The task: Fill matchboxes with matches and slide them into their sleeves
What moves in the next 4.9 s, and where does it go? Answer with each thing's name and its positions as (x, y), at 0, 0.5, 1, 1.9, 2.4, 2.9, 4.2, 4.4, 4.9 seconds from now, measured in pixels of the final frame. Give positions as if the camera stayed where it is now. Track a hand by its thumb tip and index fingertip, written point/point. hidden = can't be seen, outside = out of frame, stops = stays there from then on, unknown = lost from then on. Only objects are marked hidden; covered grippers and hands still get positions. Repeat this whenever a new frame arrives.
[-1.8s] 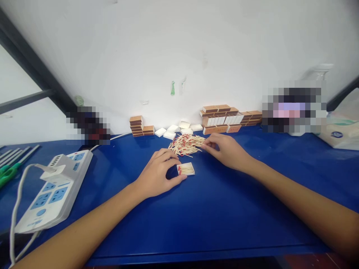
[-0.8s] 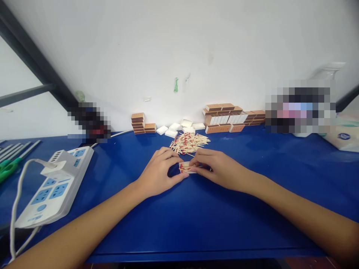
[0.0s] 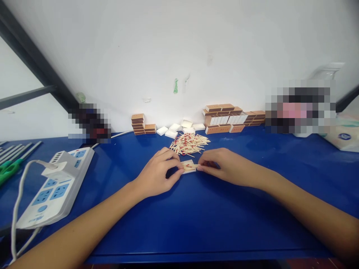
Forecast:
white matchbox tray with matches: (188, 167) (189, 166) (188, 169) (189, 171) (189, 170) (190, 172) stops
left hand: (183, 170)/(185, 172) (185, 168)/(186, 169) (188, 176)/(189, 165) (189, 178)/(190, 165) stops
right hand: (198, 168)/(201, 172) (198, 165)/(201, 170) (196, 167)/(198, 171) (197, 168)/(198, 171) (196, 168)/(199, 172) (196, 170)/(200, 173) (196, 170)/(194, 173) (195, 170)/(194, 174) (219, 165)/(217, 163)

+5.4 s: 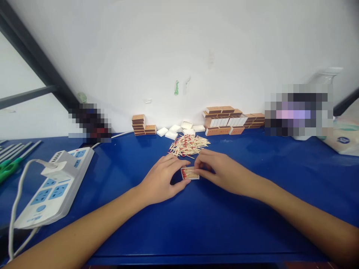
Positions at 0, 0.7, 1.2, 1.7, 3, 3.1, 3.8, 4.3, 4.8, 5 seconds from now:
red-tipped match: hidden (194, 158) (189, 169) hidden hidden hidden hidden hidden hidden hidden
red-tipped match: hidden hidden hidden hidden (204, 149) (203, 148) (187, 169) hidden hidden hidden
left hand: (190, 180)/(192, 167) (190, 179)/(191, 173) (189, 181)/(189, 164) (189, 182)/(190, 166) (185, 175)/(185, 160) (185, 175)/(185, 161) (188, 178)/(189, 161) stops
right hand: (194, 169)/(199, 172) (200, 156)/(203, 160) (194, 170)/(197, 174) (198, 154)/(200, 151) (208, 148)/(213, 151) (206, 148)/(212, 151) (191, 169)/(195, 173) (190, 174)/(192, 177) (190, 174)/(196, 175) (198, 159)/(204, 163)

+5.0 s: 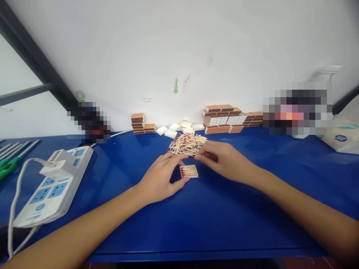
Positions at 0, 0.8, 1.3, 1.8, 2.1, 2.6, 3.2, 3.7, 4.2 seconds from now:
red-tipped match: hidden (201, 153) (189, 169) (188, 172) hidden hidden hidden hidden hidden
red-tipped match: hidden hidden hidden hidden hidden hidden (198, 156) (199, 154) (189, 164)
left hand: (187, 178)/(189, 158) (187, 178)/(189, 158) (187, 176)/(189, 157) (189, 178)/(191, 158) (189, 179)/(191, 160) (190, 182)/(193, 165) (190, 182)/(192, 164) (189, 179)/(191, 161) (187, 176)/(188, 157)
right hand: (197, 157)/(203, 161) (205, 152)/(209, 157) (194, 169)/(198, 174) (193, 174)/(197, 178) (197, 160)/(200, 164) (198, 153)/(199, 154) (204, 154)/(208, 157) (205, 151)/(210, 155) (194, 163)/(198, 167)

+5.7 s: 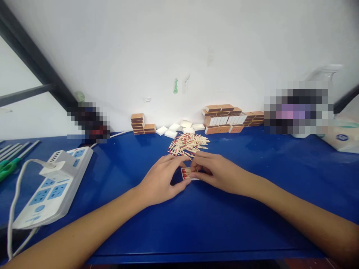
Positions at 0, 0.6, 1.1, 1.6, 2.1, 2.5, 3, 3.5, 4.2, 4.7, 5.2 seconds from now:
left hand: (190, 180)/(192, 160) (190, 179)/(192, 160) (190, 179)/(192, 160) (190, 179)/(191, 160) (190, 180)/(191, 160) (190, 180)/(191, 160) (190, 180)/(191, 160) (190, 179)/(191, 171) (189, 179)/(191, 168) stops
right hand: (191, 173)/(194, 176) (193, 174)/(199, 176) (191, 172)/(197, 175) (191, 175)/(199, 178) (191, 174)/(202, 178) (191, 175)/(199, 177) (193, 171)/(197, 173) (207, 145)/(210, 148) (254, 103)/(254, 106) (254, 111)/(260, 115) (257, 107)/(260, 111)

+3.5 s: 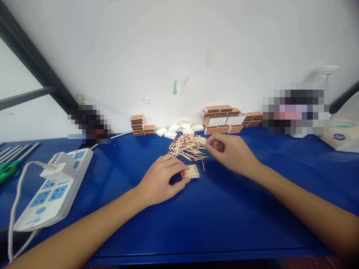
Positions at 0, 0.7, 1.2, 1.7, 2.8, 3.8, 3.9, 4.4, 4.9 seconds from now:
white matchbox tray with matches: (190, 173) (189, 173) (188, 173) (188, 173) (181, 157) (180, 156) (179, 159) (178, 167) hidden
brown matchbox sleeve: (256, 114) hidden hidden (254, 112) (195, 151) (193, 153) (191, 158) (183, 163) (166, 142)
left hand: (190, 179)/(190, 171) (188, 179)/(191, 168) (188, 179)/(191, 167) (188, 180)/(190, 167) (181, 164)/(178, 149) (184, 166)/(177, 152) (186, 170)/(178, 153) (193, 182)/(181, 156) (167, 148)/(165, 132)
right hand: (207, 145)/(210, 148) (252, 104)/(252, 107) (252, 111)/(259, 115) (255, 107)/(258, 111) (197, 143)/(203, 154) (195, 148)/(203, 162) (193, 153)/(202, 162) (189, 167)/(176, 156) (196, 153)/(191, 150)

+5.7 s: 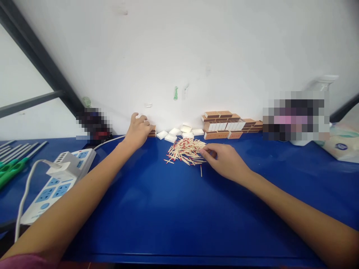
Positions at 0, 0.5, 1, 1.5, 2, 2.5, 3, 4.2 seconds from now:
empty white matchbox tray: (186, 129) (186, 129) (186, 129) (185, 129) (185, 130) (185, 130) (185, 126) (183, 175)
left hand: (150, 127)/(153, 133) (170, 161)/(170, 162) (172, 170)/(168, 169) (171, 170)/(167, 170) (171, 167)/(168, 166) (171, 167)/(168, 166) (172, 169)/(168, 168) (180, 183)/(178, 173)
right hand: (199, 150)/(205, 159) (204, 152)/(206, 155) (190, 130)/(191, 130) (189, 124)/(187, 124) (185, 127)/(186, 127) (183, 129)/(186, 130) (185, 128)/(185, 130) (203, 167)/(207, 172)

